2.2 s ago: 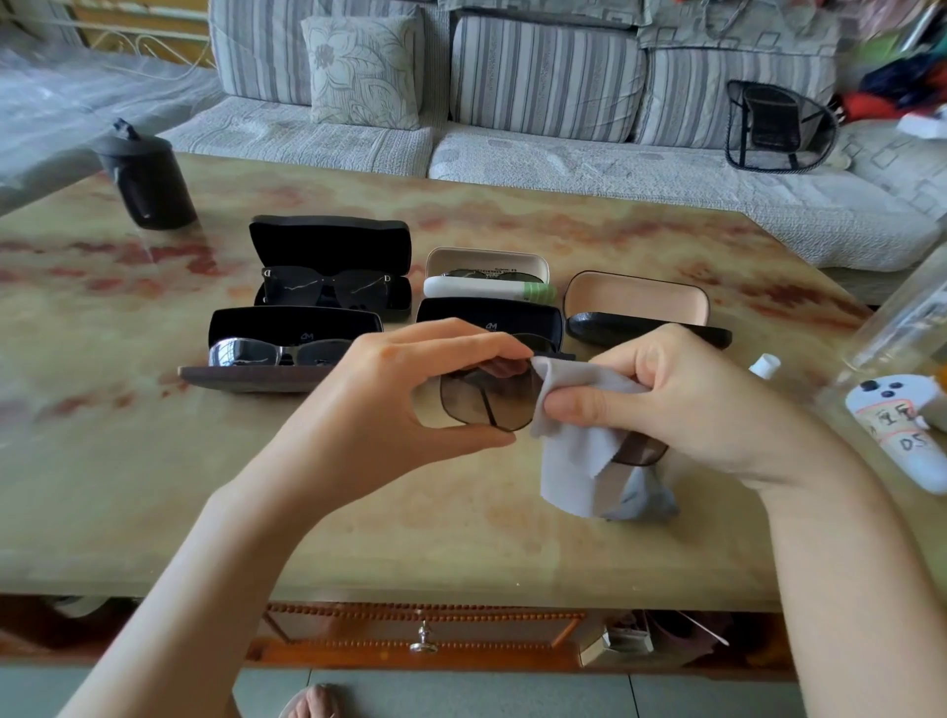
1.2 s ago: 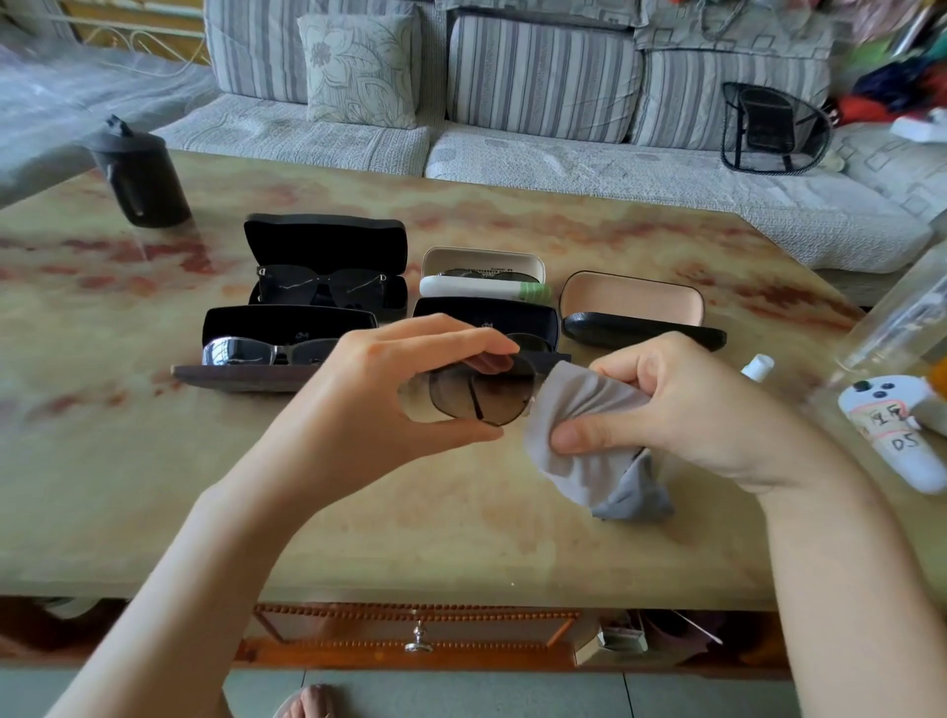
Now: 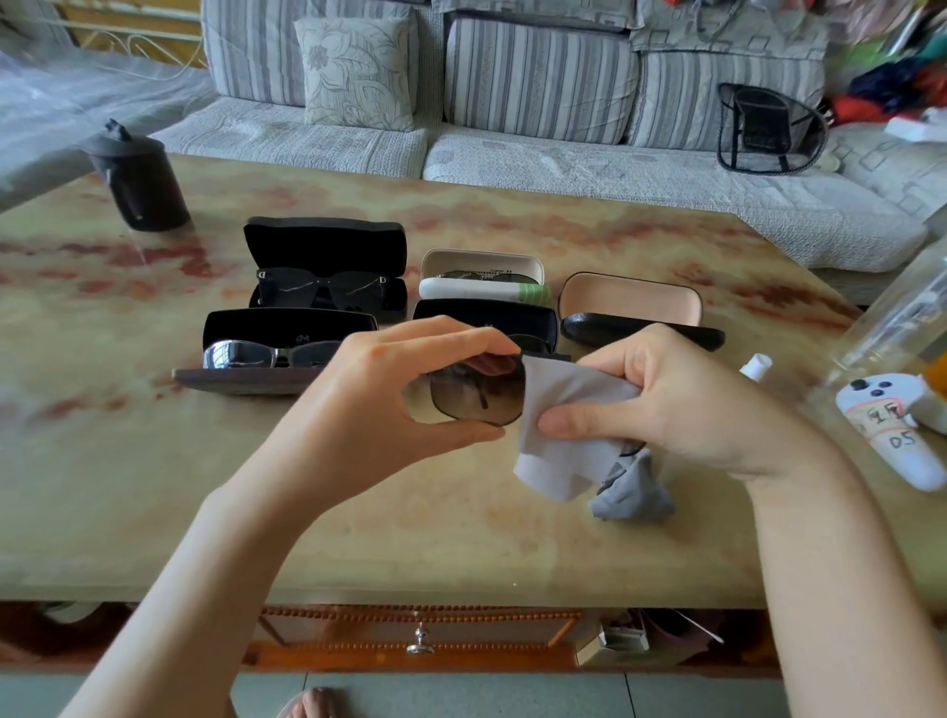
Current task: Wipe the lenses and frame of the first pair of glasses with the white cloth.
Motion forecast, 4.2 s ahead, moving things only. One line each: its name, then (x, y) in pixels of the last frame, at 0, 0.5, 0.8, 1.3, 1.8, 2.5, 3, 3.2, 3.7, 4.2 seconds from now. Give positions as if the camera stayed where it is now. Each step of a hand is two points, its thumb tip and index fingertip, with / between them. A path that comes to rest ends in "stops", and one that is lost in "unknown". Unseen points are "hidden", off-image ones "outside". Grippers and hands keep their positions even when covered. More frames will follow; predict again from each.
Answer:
brown-tinted metal-frame sunglasses: (509, 391) (520, 387) (513, 407) (531, 401) (515, 381) (514, 390) (519, 394) (521, 396) (520, 395) (505, 367)
white cleaning cloth: (568, 437) (579, 417) (566, 426) (583, 412) (620, 399) (592, 424) (621, 452) (609, 445) (573, 428) (619, 361)
left hand: (496, 434)/(517, 354) (507, 438)/(518, 345) (517, 443)/(536, 362) (511, 440)/(530, 353) (488, 424)/(499, 332) (492, 433)/(508, 340) (492, 440)/(511, 350) (499, 446)/(517, 353) (502, 446)/(520, 351) (476, 407)/(479, 318)
right hand: (549, 429)/(541, 429) (567, 379)/(580, 439) (554, 467)/(577, 442) (571, 369)/(631, 425) (632, 391)/(650, 429) (590, 461)/(570, 451) (630, 469)/(594, 461) (609, 470)/(594, 469) (555, 372)/(584, 442) (644, 360)/(619, 408)

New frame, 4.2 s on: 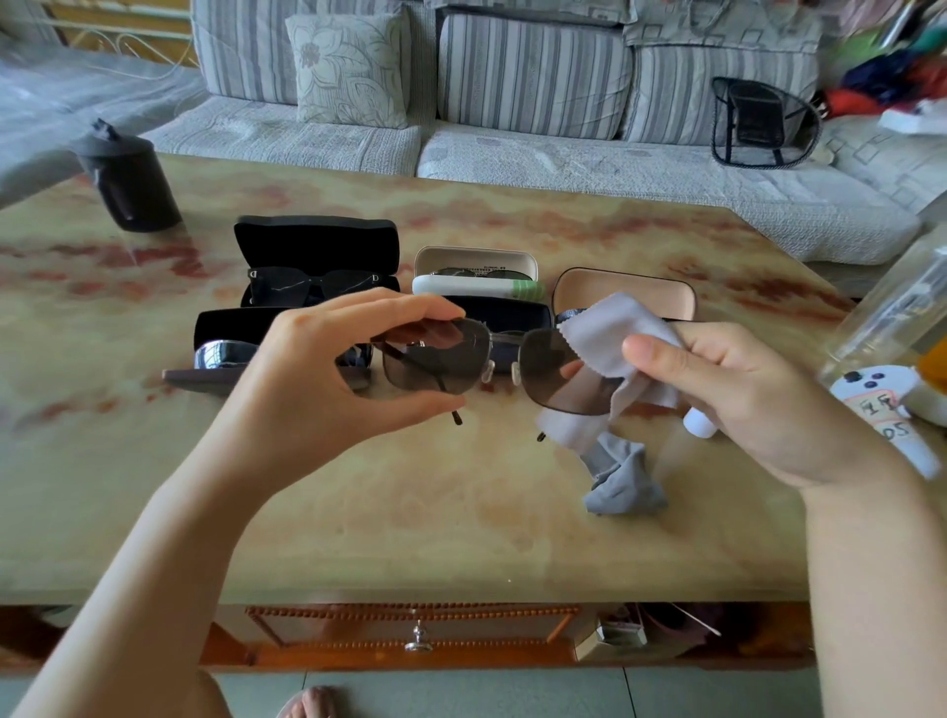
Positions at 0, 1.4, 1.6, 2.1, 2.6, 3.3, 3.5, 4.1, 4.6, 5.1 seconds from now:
brown-tinted metal-frame sunglasses: (494, 363) (506, 411) (505, 414) (481, 367) (507, 368) (498, 375) (499, 378) (503, 374) (516, 369) (516, 360)
white cleaning cloth: (610, 355) (579, 317) (563, 309) (606, 347) (589, 392) (562, 385) (558, 389) (536, 407) (539, 422) (536, 412)
left hand: (466, 404)/(468, 314) (495, 362)/(524, 398) (531, 390)/(534, 408) (464, 346)/(501, 354) (491, 360)/(529, 349) (476, 365)/(516, 353) (478, 370)/(516, 364) (494, 386)/(519, 392) (516, 419)/(526, 406) (522, 422)/(525, 393)
right hand: (634, 354)/(610, 403) (584, 293)/(589, 342) (562, 285)/(572, 332) (621, 323)/(595, 346) (614, 378)/(589, 375) (606, 372)/(562, 373) (589, 375)/(555, 374) (545, 397)/(497, 415) (506, 473)/(487, 423) (490, 474)/(490, 421)

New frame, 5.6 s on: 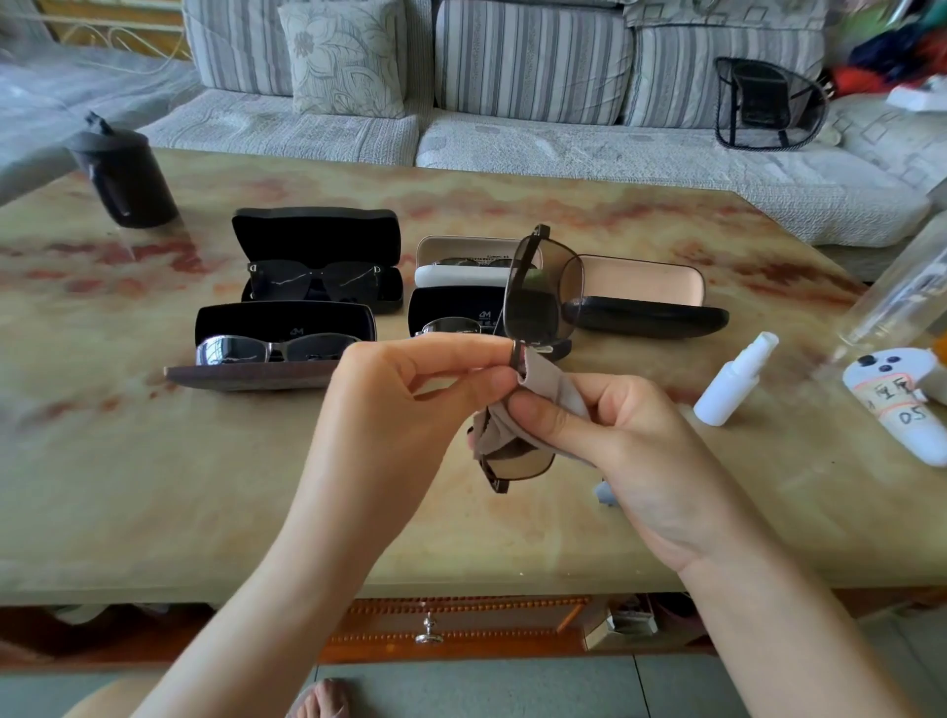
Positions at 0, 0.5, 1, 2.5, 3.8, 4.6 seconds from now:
brown-tinted metal-frame sunglasses: (530, 338) (534, 328) (523, 328) (520, 321) (532, 319) (515, 318)
white cleaning cloth: (530, 397) (546, 385) (541, 390) (550, 371) (540, 378) (540, 374)
left hand: (512, 382)/(534, 351) (494, 387)/(510, 361) (529, 360)/(528, 361) (501, 338)/(529, 367) (511, 354)/(527, 352) (504, 344)/(524, 336)
right hand: (514, 408)/(489, 418) (531, 406)/(501, 383) (504, 403)/(488, 397) (516, 379)/(492, 372) (508, 394)/(497, 395) (533, 353)/(540, 435)

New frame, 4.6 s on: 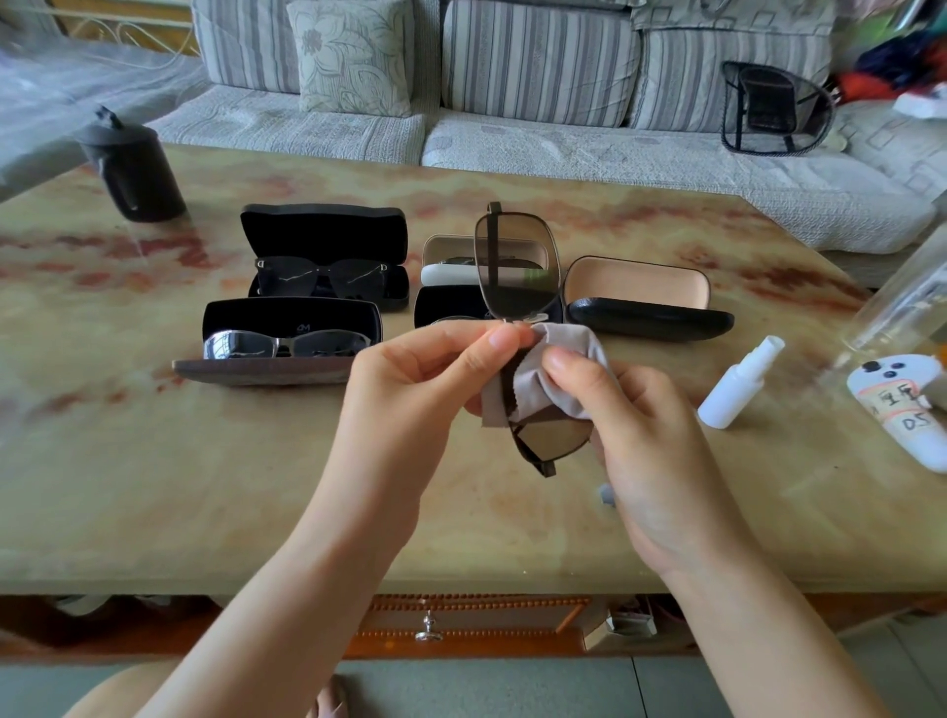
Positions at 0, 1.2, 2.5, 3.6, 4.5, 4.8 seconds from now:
white cleaning cloth: (549, 373) (536, 390) (557, 387) (567, 378) (572, 376) (543, 382)
left hand: (515, 342)/(534, 335) (505, 338)/(527, 336) (527, 343)/(541, 362) (486, 327)/(508, 340) (524, 355)/(541, 357) (518, 330)/(520, 353)
right hand: (542, 353)/(548, 434) (508, 419)/(488, 397) (545, 373)/(511, 385) (546, 371)/(559, 409) (541, 373)/(535, 394) (503, 394)/(490, 396)

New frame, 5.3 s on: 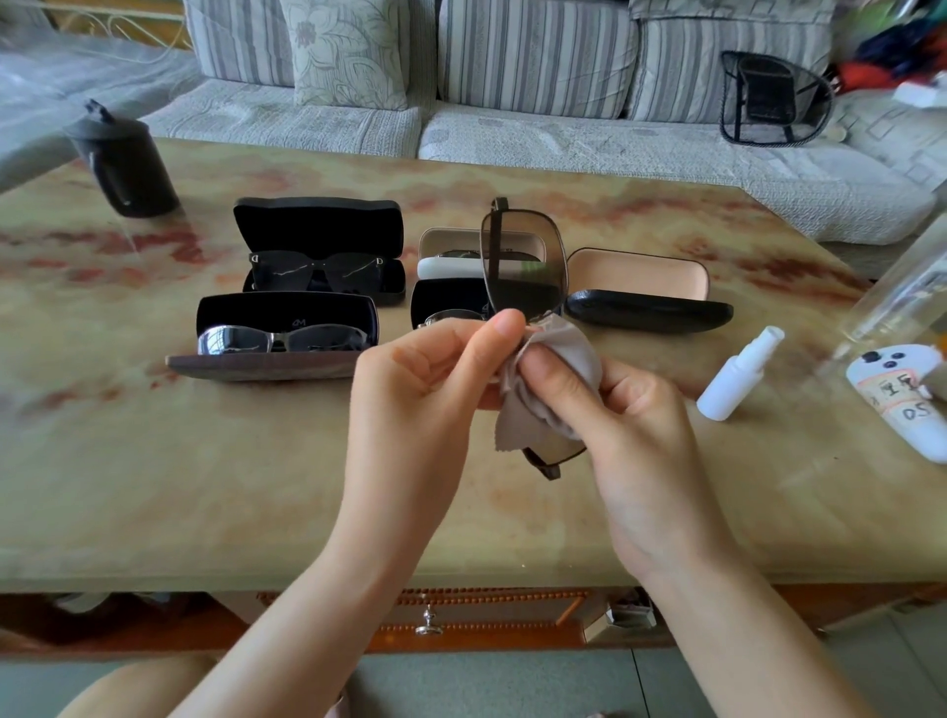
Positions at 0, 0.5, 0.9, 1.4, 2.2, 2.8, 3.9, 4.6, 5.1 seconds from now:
brown-tinted metal-frame sunglasses: (531, 308) (538, 308) (535, 310) (506, 296) (524, 314) (531, 308) (521, 306) stops
white cleaning cloth: (546, 382) (558, 378) (559, 369) (534, 384) (538, 418) (545, 413) (529, 432) (535, 432) (536, 434)
left hand: (516, 317)/(545, 343) (497, 362)/(545, 352) (526, 347)/(549, 349) (505, 327)/(515, 326) (514, 343)/(534, 347) (515, 334)/(536, 331) (514, 333)/(531, 327) (503, 326)/(530, 331) (505, 329)/(533, 331)
right hand: (533, 360)/(517, 381) (529, 364)/(513, 376) (545, 347)/(536, 387) (507, 412)/(493, 404) (532, 354)/(518, 403) (560, 339)/(586, 437) (515, 396)/(492, 395) (514, 400)/(493, 403) (521, 407)/(499, 406)

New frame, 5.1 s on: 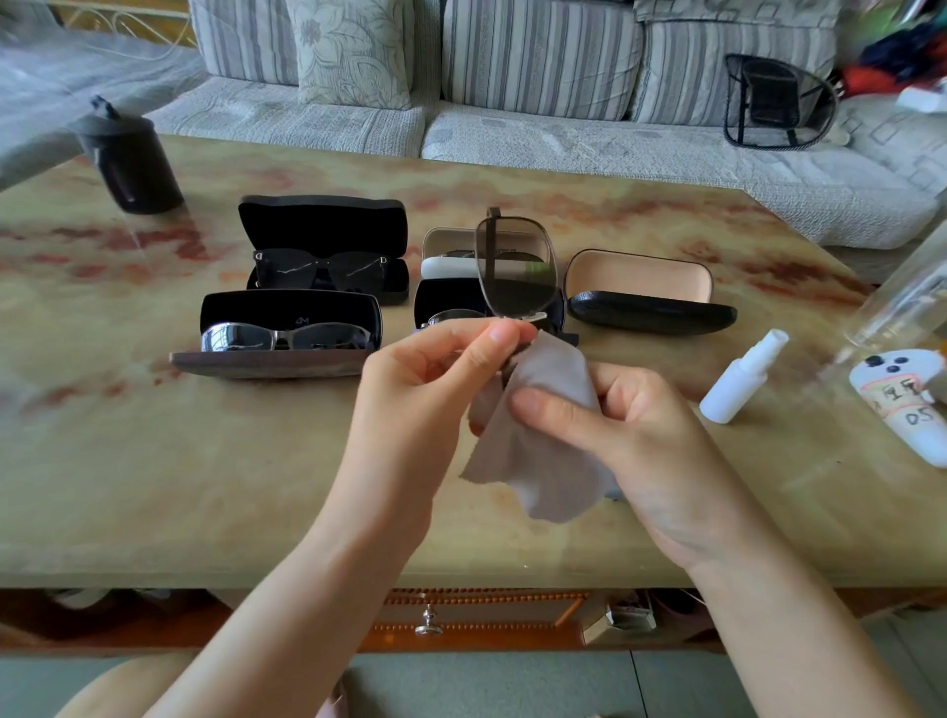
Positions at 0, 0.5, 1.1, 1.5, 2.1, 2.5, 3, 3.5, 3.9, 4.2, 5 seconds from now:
brown-tinted metal-frame sunglasses: (521, 309) (532, 316) (484, 295) (498, 296) (500, 299) (538, 317) (522, 311) (488, 295) (476, 294) (483, 296) (509, 353)
white cleaning cloth: (542, 434) (551, 427) (540, 420) (530, 411) (540, 406) (555, 418) (551, 407) (543, 419) (533, 429) (542, 427) (646, 298)
left hand: (511, 329)/(539, 331) (531, 335)/(552, 345) (470, 297)/(491, 293) (487, 304)/(506, 301) (497, 317)/(518, 319) (533, 339)/(558, 349) (520, 327)/(541, 331) (470, 300)/(493, 298) (456, 294)/(480, 289) (458, 291)/(486, 298) (505, 343)/(517, 372)
right hand: (527, 407)/(504, 405) (536, 370)/(513, 369) (535, 366)/(565, 446) (511, 424)/(491, 417) (493, 421)/(503, 430) (551, 376)/(522, 365) (555, 328)/(544, 402) (549, 355)/(591, 449) (526, 408)/(499, 435) (513, 421)/(498, 436) (672, 269)/(641, 310)

